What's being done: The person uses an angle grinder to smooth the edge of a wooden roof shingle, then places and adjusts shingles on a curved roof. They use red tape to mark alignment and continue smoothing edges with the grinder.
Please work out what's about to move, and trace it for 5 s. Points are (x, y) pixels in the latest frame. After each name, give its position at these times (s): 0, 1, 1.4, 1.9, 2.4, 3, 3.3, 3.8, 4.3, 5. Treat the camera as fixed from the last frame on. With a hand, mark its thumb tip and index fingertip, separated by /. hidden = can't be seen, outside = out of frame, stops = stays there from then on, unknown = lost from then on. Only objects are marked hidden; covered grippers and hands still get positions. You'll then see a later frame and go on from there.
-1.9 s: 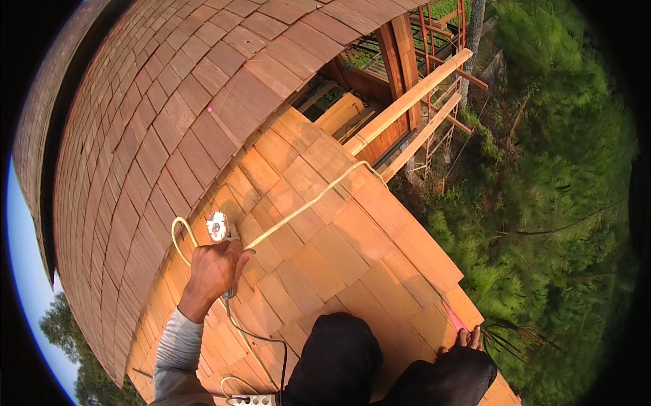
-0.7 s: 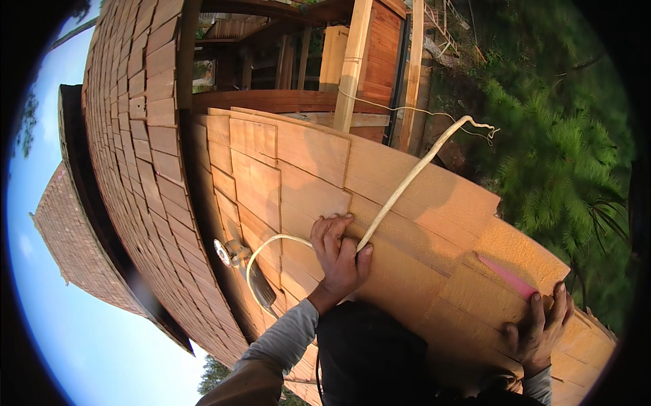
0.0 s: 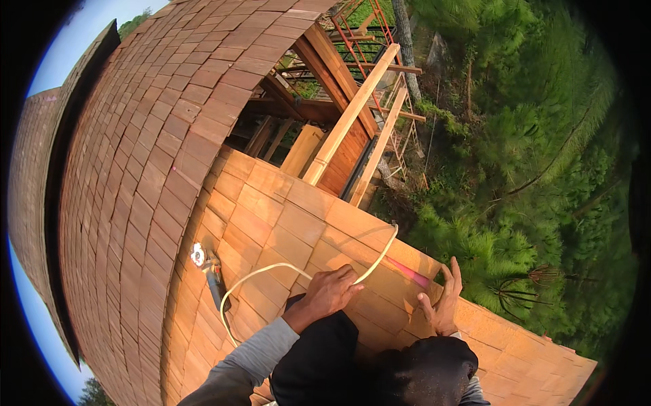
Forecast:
cream extension cord: (354, 282) (371, 324) (386, 350) (393, 355) (393, 355) (393, 355) (393, 355) (234, 303) (287, 362) (294, 360)
piece of red tape: (409, 273) (409, 273) (409, 273) (412, 273) (414, 249) (416, 223) (520, 146) (444, 178) (444, 178) hidden
left hand: (361, 289)/(351, 286) (314, 290)/(307, 268) (300, 299)/(294, 276) (311, 331)/(297, 306) (312, 330)/(300, 309) (307, 334)/(300, 314) (314, 339)/(302, 315) (283, 320)/(273, 323) (267, 347)/(252, 350) (266, 344)/(247, 351)
right hand: (415, 297)/(442, 265) (410, 350)/(409, 344) (409, 347)/(409, 342) (419, 284)/(431, 275) (435, 260)/(429, 253) (437, 203)/(436, 200) (512, 171)/(520, 172) (447, 262)/(459, 243) (440, 342)/(458, 311) (443, 343)/(456, 319)

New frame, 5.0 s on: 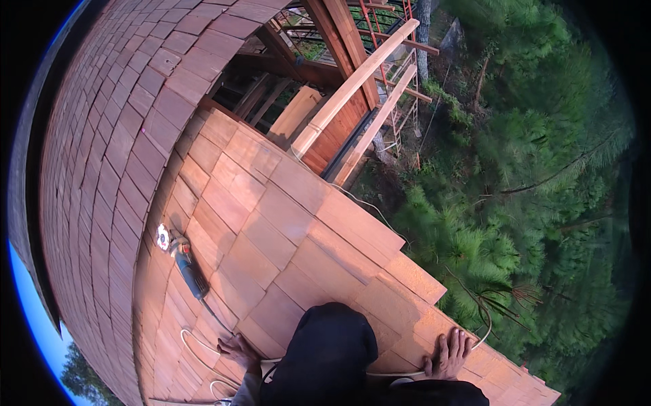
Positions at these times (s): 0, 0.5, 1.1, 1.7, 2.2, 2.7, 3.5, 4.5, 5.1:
angle grinder: (184, 262) (184, 262) (184, 262) (184, 262) (184, 262) (184, 261) (158, 252) (287, 192) (283, 118)
cream extension cord: (267, 360) (197, 370) stops
left hand: (238, 334)/(218, 339) (253, 331)/(231, 333) (267, 340)/(242, 334) (259, 334)/(242, 332) (251, 368)/(242, 356) (216, 281)/(215, 286) outside/(328, 308) (374, 271)/(351, 251) (238, 282)/(234, 284)
right hand: (425, 359)/(443, 337) (451, 340)/(462, 322) (463, 320)/(470, 307) (457, 328)/(467, 308) (403, 340)/(411, 341) (309, 356)/(311, 330) (406, 273)/(353, 237) (326, 208)/(340, 214) (312, 147)/(329, 130)

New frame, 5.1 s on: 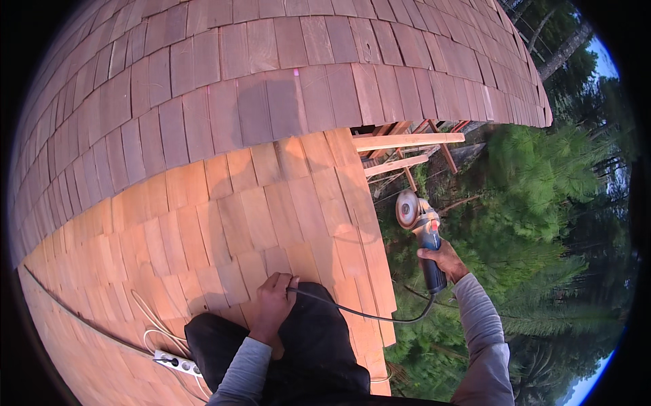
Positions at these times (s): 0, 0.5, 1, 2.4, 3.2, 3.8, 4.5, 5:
angle grinder: (428, 235) (394, 237) (389, 235) (385, 222) (385, 223) (383, 214) (380, 203) (381, 206)
left hand: (296, 284)/(291, 283) (291, 275)/(250, 251) stops
right hand: (419, 254)/(423, 243) (390, 254)/(394, 247) (386, 254)/(390, 247) (381, 239)/(385, 232) (382, 242)/(385, 235) (379, 233)/(384, 226) (376, 219)/(381, 215) (377, 224)/(381, 218)

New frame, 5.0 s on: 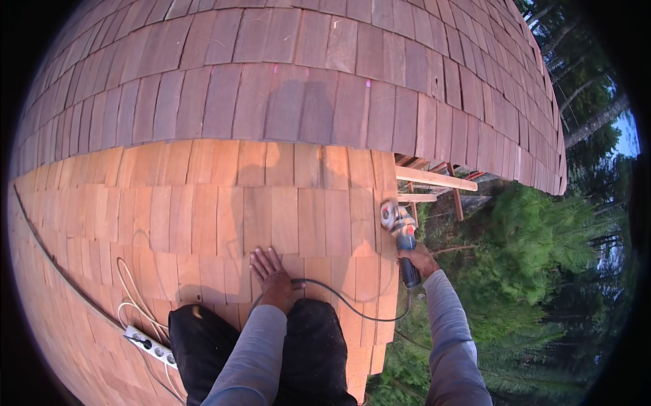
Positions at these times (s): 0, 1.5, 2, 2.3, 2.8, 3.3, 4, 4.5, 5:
angle grinder: (405, 238) (406, 223) (406, 217) (406, 216) (406, 218) (406, 213) (407, 218) (409, 210) (410, 206)
right hand: (397, 253)/(400, 248) (399, 240)/(401, 235) (398, 233)/(400, 229) (398, 232)/(400, 228) (399, 235)/(400, 230) (400, 227)/(401, 223) (401, 235)/(403, 229) (403, 225)/(405, 223) (405, 222)/(406, 219)

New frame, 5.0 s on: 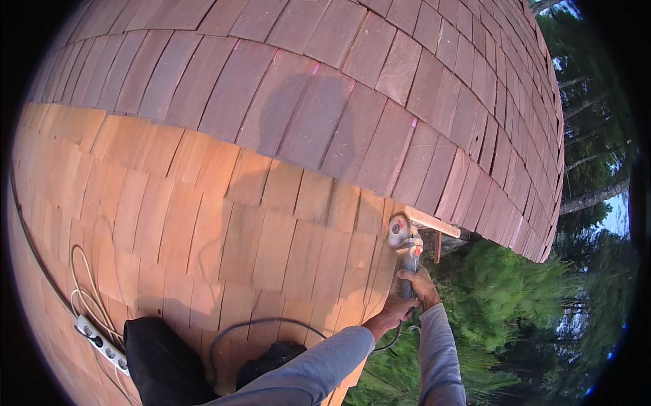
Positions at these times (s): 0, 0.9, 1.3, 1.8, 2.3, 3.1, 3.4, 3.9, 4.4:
angle grinder: (408, 257) (405, 277) (413, 345) (272, 313) (108, 204) (104, 198) stops
left hand: (418, 303)/(415, 301) (418, 324)/(413, 325) (389, 384)/(378, 380) (278, 350)/(269, 343) (141, 241)/(135, 240) (132, 232)/(114, 231) (131, 233)/(112, 227) (118, 225)/(106, 219) (120, 234)/(107, 227)
right hand: (400, 274)/(399, 269) (400, 294)/(400, 290) (424, 347)/(400, 343) (377, 378)/(351, 351) (366, 405)/(354, 392) outside/(332, 399) outside/(319, 399) (331, 404)/(318, 396) (329, 402)/(320, 395)

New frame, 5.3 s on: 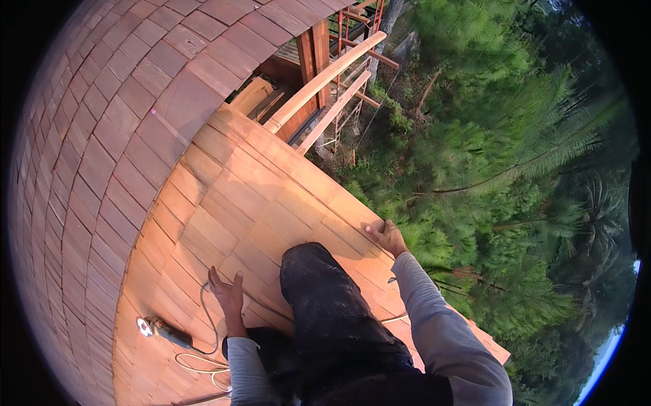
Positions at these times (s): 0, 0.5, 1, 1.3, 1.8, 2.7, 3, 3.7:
light wooden shingle: (354, 210) (353, 212) (352, 213) (353, 213) (326, 188) (313, 187) (312, 182) (312, 180)
left hand: (239, 275)/(210, 268) (265, 279)/(239, 272) (250, 310)/(229, 309) (255, 311)/(230, 308) (261, 251)/(224, 244) (282, 242)/(233, 229) (270, 241)/(227, 234) (269, 164)/(242, 150)
right hand: (369, 229)/(387, 221) (368, 232)/(380, 227) (372, 226)/(390, 218) (374, 227)/(389, 219) (336, 195)/(350, 185) (339, 193)/(358, 187) (336, 185)/(350, 190) (334, 185)/(339, 202)

